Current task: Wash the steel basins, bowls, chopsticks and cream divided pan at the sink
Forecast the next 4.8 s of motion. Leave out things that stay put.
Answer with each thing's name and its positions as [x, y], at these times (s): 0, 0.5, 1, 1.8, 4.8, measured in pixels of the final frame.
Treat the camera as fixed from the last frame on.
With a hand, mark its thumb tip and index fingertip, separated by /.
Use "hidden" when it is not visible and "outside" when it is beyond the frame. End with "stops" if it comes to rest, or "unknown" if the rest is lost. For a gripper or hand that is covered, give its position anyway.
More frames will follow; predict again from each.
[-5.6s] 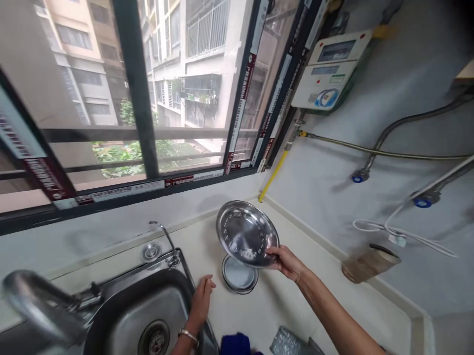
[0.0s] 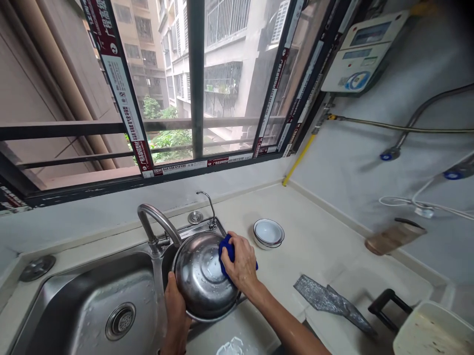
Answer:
stack of white bowls: [268, 233] [268, 233] [268, 233] [268, 233] [268, 202]
shallow steel basin: [206, 275] [213, 275] [204, 274] [267, 265] [293, 185]
blue cloth: [227, 250] [222, 273] [239, 282] [299, 280] [269, 294]
right hand: [228, 248]/[228, 241] [208, 276]/[206, 271] [241, 256]/[241, 266] [303, 273]/[291, 263] [272, 206]/[269, 208]

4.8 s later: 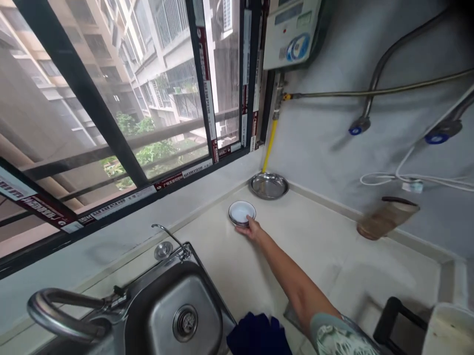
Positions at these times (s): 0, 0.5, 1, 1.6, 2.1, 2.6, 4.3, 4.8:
blue cloth: [258, 336] [265, 331] [251, 257] [258, 259] stops
grey scouring cloth: [293, 316] [293, 316] [293, 316] [293, 316] [328, 314] [322, 275] [302, 238] [302, 238]
cream divided pan: [452, 332] [452, 332] [452, 332] [452, 332] outside outside outside outside
right hand: [246, 217]/[245, 219] [288, 245]/[286, 243] outside unknown

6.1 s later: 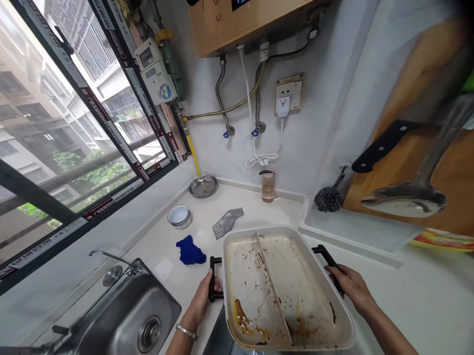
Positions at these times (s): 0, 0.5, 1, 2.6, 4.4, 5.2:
cream divided pan: [278, 288] [274, 283] [274, 283] [211, 305] outside outside
left hand: [212, 268]/[219, 283] [187, 261]/[189, 247] [181, 250]/[181, 247] [136, 306]/[150, 308] outside outside
right hand: [325, 265]/[325, 272] [329, 288]/[327, 279] [257, 312]/[258, 309] [248, 266]/[256, 277] [164, 304]/[175, 306] [143, 314]/[158, 310]

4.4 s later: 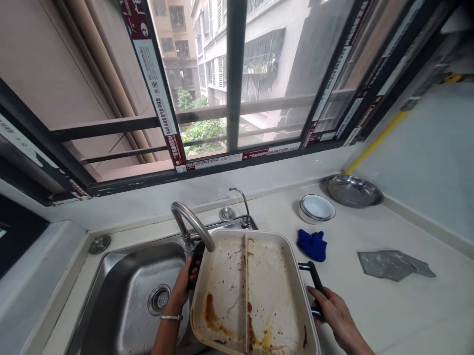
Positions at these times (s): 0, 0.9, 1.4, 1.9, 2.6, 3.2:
cream divided pan: [250, 293] [239, 287] [238, 291] [238, 289] [235, 285] [235, 285]
right hand: [305, 286]/[312, 297] [282, 277]/[292, 283] stops

